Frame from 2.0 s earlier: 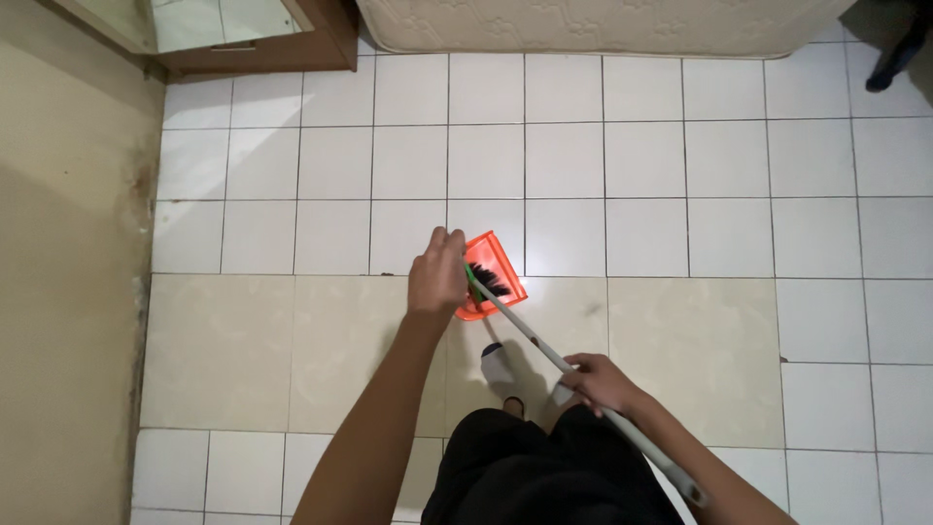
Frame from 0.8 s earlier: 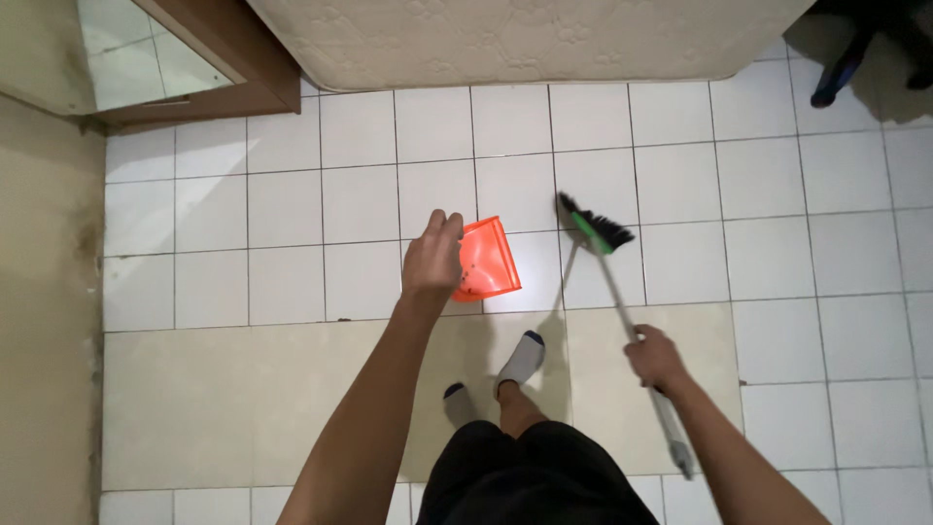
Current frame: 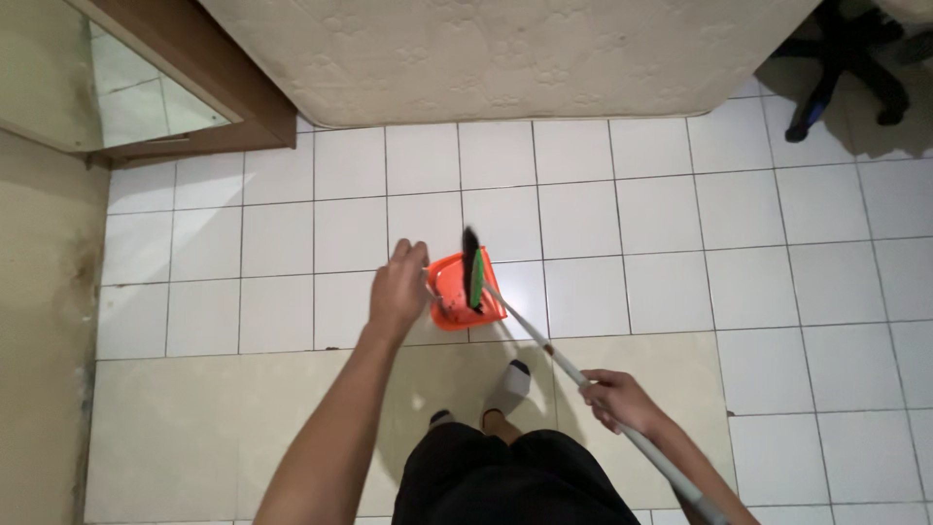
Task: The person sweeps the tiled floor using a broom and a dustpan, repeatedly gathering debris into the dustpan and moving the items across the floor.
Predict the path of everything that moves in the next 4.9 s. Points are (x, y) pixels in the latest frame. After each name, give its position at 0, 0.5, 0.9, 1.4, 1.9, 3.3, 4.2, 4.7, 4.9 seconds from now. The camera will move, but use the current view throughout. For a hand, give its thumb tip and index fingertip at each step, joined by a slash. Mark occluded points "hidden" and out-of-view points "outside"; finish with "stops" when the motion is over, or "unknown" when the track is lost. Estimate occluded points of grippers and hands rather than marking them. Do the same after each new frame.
orange long-handled dustpan: (464, 290) (490, 233) (504, 179) (501, 145) (530, 141) (663, 165) (714, 190) (777, 211) (788, 212)
green broom with gray handle: (550, 350) (652, 298) (662, 276) (544, 246) (573, 254) (626, 264) (771, 297) (856, 364) (827, 376)
left hand: (422, 272)/(423, 263) (447, 219)/(449, 206) (470, 161)/(471, 149) (473, 115)/(479, 108) (506, 106)/(510, 96) (657, 128)/(675, 123) (699, 149)/(711, 140) (762, 173)/(771, 168) (766, 178)/(780, 173)
right hand: (587, 391)/(582, 380) (659, 342)/(669, 329) (659, 314)/(673, 307) (549, 280)/(556, 275) (583, 299)/(586, 296) (628, 304)/(630, 300) (764, 355)/(752, 350) (810, 419)/(820, 420) (782, 416)/(786, 415)

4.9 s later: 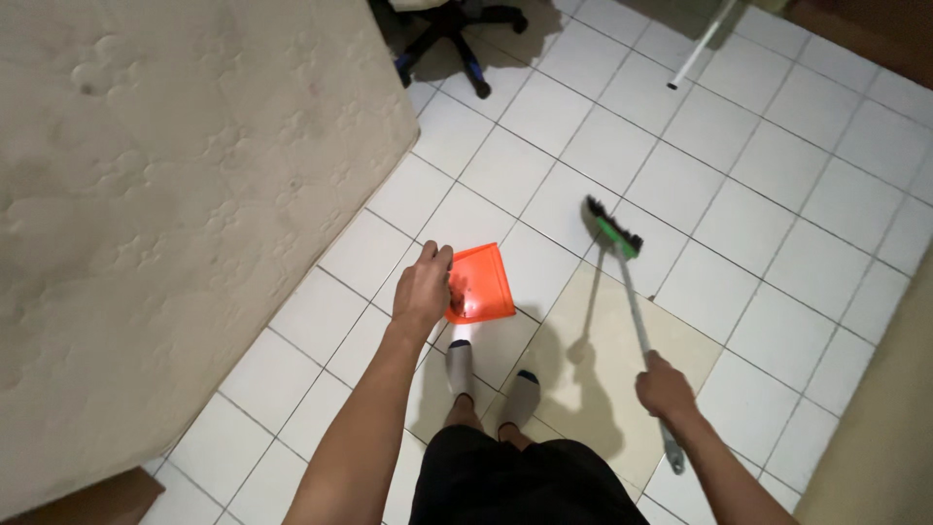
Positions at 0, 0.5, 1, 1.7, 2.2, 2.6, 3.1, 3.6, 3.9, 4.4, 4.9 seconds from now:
orange long-handled dustpan: (477, 284) (472, 264) (470, 243) (558, 207) (578, 198) (587, 203) (612, 167) (604, 122) (598, 107) (603, 89) (583, 134)
green broom with gray handle: (636, 311) (517, 318) (552, 307) (701, 301) (618, 297) (592, 280) (695, 249) (701, 176) (628, 189) (664, 122) (642, 74)
left hand: (439, 279)/(443, 268) (450, 236)/(457, 222) (447, 220)/(449, 210) (536, 178)/(543, 176) (555, 163)/(563, 157) (558, 159)/(556, 151) (571, 132)/(565, 126) (571, 89)/(564, 85) (577, 80)/(571, 73) (574, 88)/(571, 71) (555, 161)/(548, 164)
right hand: (641, 375)/(646, 361) (539, 370)/(537, 368) (595, 382)/(584, 371) (683, 354)/(702, 348) (622, 349)/(617, 343) (626, 339)/(617, 328) (714, 324)/(711, 311) (708, 221)/(707, 217) (660, 232)/(656, 229) (755, 137)/(733, 142) (729, 79)/(700, 75)

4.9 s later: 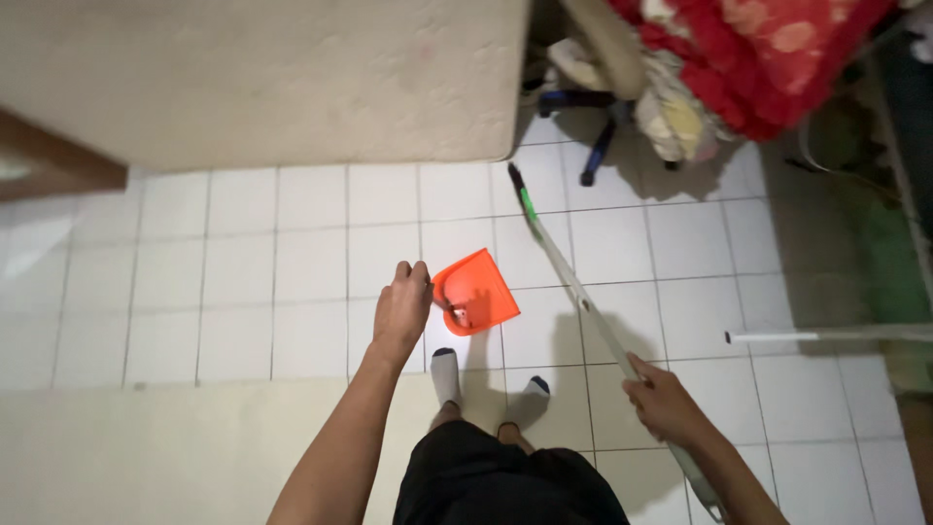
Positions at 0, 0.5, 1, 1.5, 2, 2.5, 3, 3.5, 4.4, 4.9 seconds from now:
orange long-handled dustpan: (474, 293) (386, 356) (359, 376) (349, 395) (370, 468) (390, 516) outside outside outside outside
green broom with gray handle: (586, 305) (510, 306) (444, 399) (459, 357) (473, 302) (469, 378) (472, 472) (467, 426) outside (463, 463)
left hand: (428, 287)/(421, 283) (338, 359)/(329, 358) (323, 373)/(318, 367) (325, 424)/(312, 419) (355, 521)/(340, 514) outside outside outside outside outside
right hand: (624, 387)/(627, 358) (546, 350)/(541, 322) (503, 428)/(493, 412) (527, 400)/(523, 371) (534, 323)/(520, 296) (515, 375)/(504, 357) (541, 451)/(524, 432) (537, 439)/(519, 405) outside (540, 467)/(519, 431)

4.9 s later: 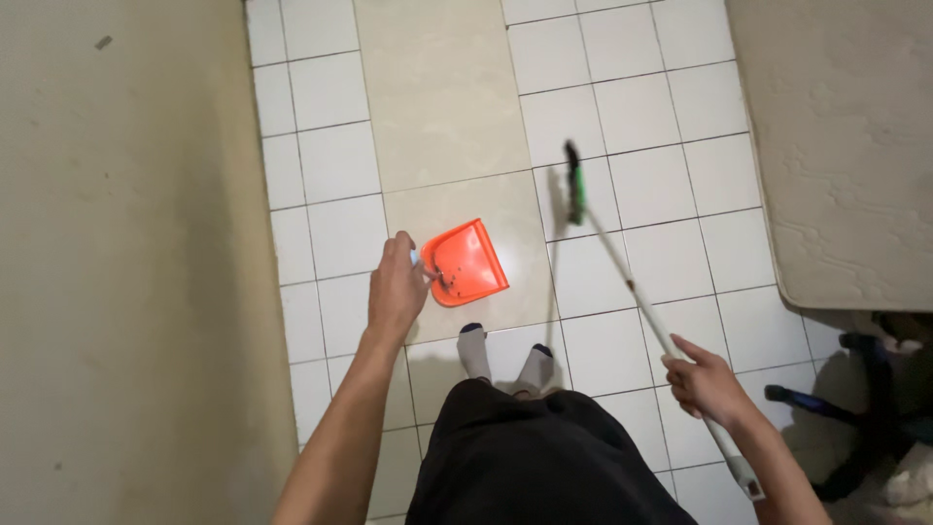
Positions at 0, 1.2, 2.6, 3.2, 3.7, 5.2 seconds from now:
orange long-handled dustpan: (464, 264) (463, 328) (358, 402) (375, 415) (471, 435) (585, 447)
green broom with gray handle: (631, 286) (523, 357) (499, 410) (469, 450) (642, 461) (662, 499)
left hand: (421, 264)/(413, 251) (422, 321)/(412, 308) (314, 391)/(313, 379) (331, 397)/(318, 399) (428, 416)/(419, 416) (541, 422)/(530, 413)
right hand: (664, 360)/(669, 337) (572, 400)/(565, 379) (514, 460)/(517, 453) outside/(522, 491) outside/(682, 520) outside

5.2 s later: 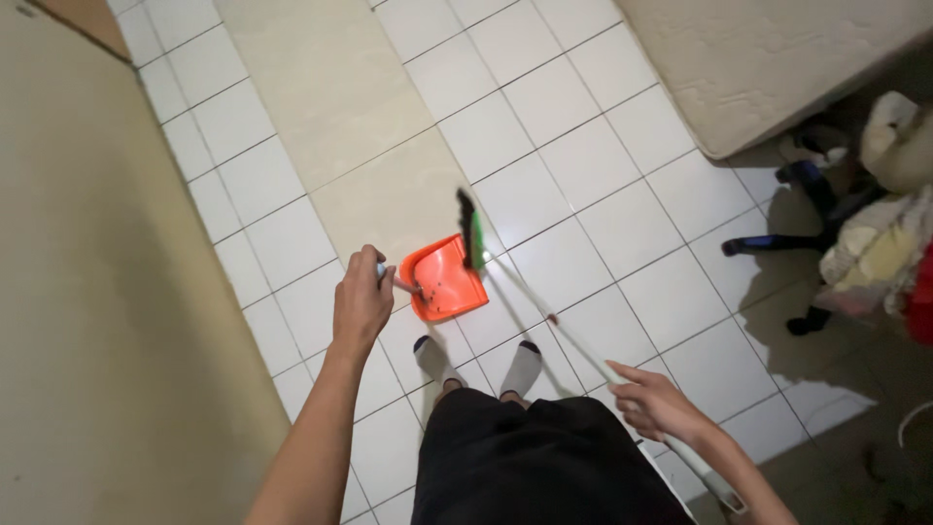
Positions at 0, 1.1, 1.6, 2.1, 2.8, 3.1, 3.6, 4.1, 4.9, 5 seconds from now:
orange long-handled dustpan: (443, 279) (544, 259) (552, 258) (546, 278) (533, 296) (517, 294) (457, 321) (394, 406) (365, 438) (356, 444)
green broom with gray handle: (553, 318) (611, 334) (614, 340) (699, 380) (544, 377) (549, 381) (585, 333) (566, 321) (453, 431) (455, 432)
left hand: (392, 266)/(379, 261) (513, 247)/(506, 228) (506, 238)/(501, 228) (516, 257)/(516, 242) (508, 263)/(515, 252) (484, 275)/(480, 257) (390, 336)/(380, 327) (353, 434)/(335, 424) (327, 449)/(309, 438) (315, 465)/(300, 458)
right hand: (616, 388)/(609, 362) (640, 394)/(638, 368) (666, 421)/(658, 399) (693, 457)/(712, 436) (560, 457)/(567, 426) (572, 464)/(571, 430) (628, 420)/(633, 380) (611, 376)/(608, 341) (515, 451)/(505, 431) (520, 454)/(512, 428)

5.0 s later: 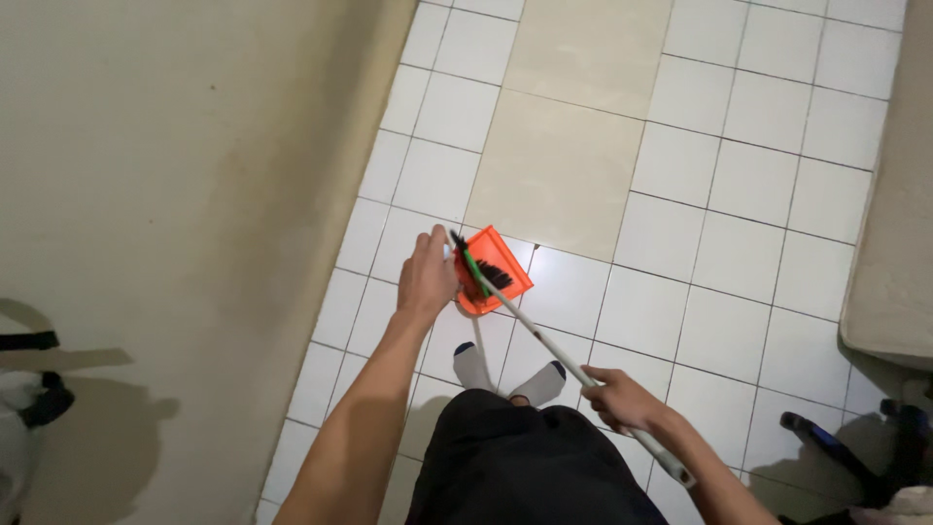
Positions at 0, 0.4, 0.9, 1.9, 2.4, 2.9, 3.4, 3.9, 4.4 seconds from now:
orange long-handled dustpan: (490, 271) (418, 268) (366, 288) (373, 288) (359, 287) (328, 270) (334, 266) (384, 294) (416, 347)
green broom with gray handle: (538, 335) (542, 284) (512, 253) (492, 289) (492, 200) (444, 223) (435, 271) (508, 191) (552, 219)
left hand: (450, 259)/(444, 244) (378, 277)/(361, 261) (328, 286)/(318, 271) (334, 312)/(317, 302) (319, 308)/(298, 302) (298, 287)/(276, 278) (299, 286)/(284, 281) (346, 332)/(334, 331) (375, 379)/(357, 376)
right hand: (586, 391)/(582, 372) (596, 348)/(591, 327) (536, 295)/(538, 275) (567, 317)/(558, 299) (550, 234)/(544, 210) (476, 238)/(477, 237) (499, 279)/(488, 270) (584, 207)/(572, 192) (605, 239)/(594, 224)

